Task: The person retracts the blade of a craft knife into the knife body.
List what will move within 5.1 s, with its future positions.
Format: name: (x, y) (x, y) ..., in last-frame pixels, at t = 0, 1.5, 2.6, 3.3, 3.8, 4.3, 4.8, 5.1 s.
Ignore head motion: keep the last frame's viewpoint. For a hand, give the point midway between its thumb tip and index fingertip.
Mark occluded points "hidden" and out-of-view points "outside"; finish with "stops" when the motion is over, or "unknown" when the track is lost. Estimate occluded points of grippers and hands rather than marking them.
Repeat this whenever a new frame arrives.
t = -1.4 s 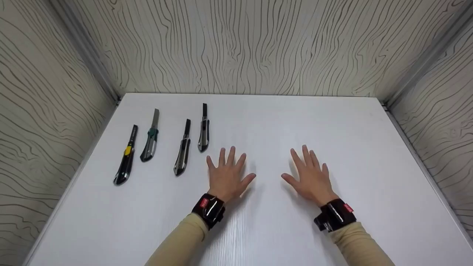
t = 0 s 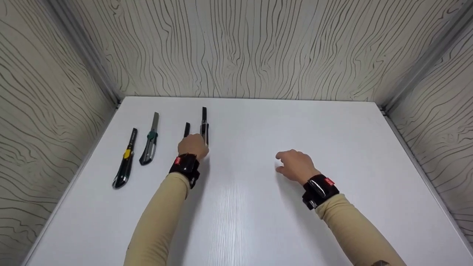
silver and black craft knife: (205, 133) (215, 135) (265, 138) (272, 144) (272, 144) (271, 147) (268, 149) (267, 149)
left hand: (208, 156) (215, 155) (261, 165) (270, 170) (272, 172) (272, 176) stops
right hand: (283, 170) (277, 177) (276, 148) (277, 145) (276, 146) (276, 146) (271, 148) (270, 147)

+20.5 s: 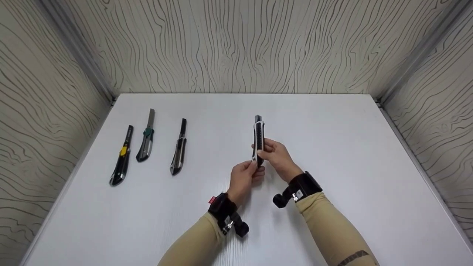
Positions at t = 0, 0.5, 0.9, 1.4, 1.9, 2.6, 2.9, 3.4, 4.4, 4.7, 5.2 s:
silver and black craft knife: (259, 139) (259, 140) (259, 142) (259, 144) (266, 145) (290, 143) (299, 145) (302, 147) (312, 149) (314, 148) (321, 147)
left hand: (265, 168) (265, 169) (266, 171) (267, 173) (272, 174) (297, 175) (306, 177) (310, 179) (292, 176) (290, 175) (285, 175)
right hand: (263, 152) (263, 153) (264, 155) (264, 157) (269, 159) (293, 156) (300, 158) (305, 158) (317, 159) (320, 159) (326, 159)

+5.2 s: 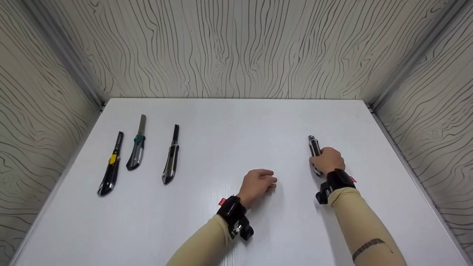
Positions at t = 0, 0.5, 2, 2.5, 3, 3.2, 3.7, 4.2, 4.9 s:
silver and black craft knife: (172, 157) (172, 157) (173, 155) (173, 154) (174, 153) (174, 152) (193, 144) (220, 143) (249, 143)
left hand: (280, 183) (278, 183) (177, 167) (179, 176) (178, 174) (178, 174) (196, 169) (222, 168) (251, 170)
right hand: (321, 166) (321, 164) (228, 164) (219, 169) (225, 169) (225, 169) (226, 168) (238, 160) (258, 149)

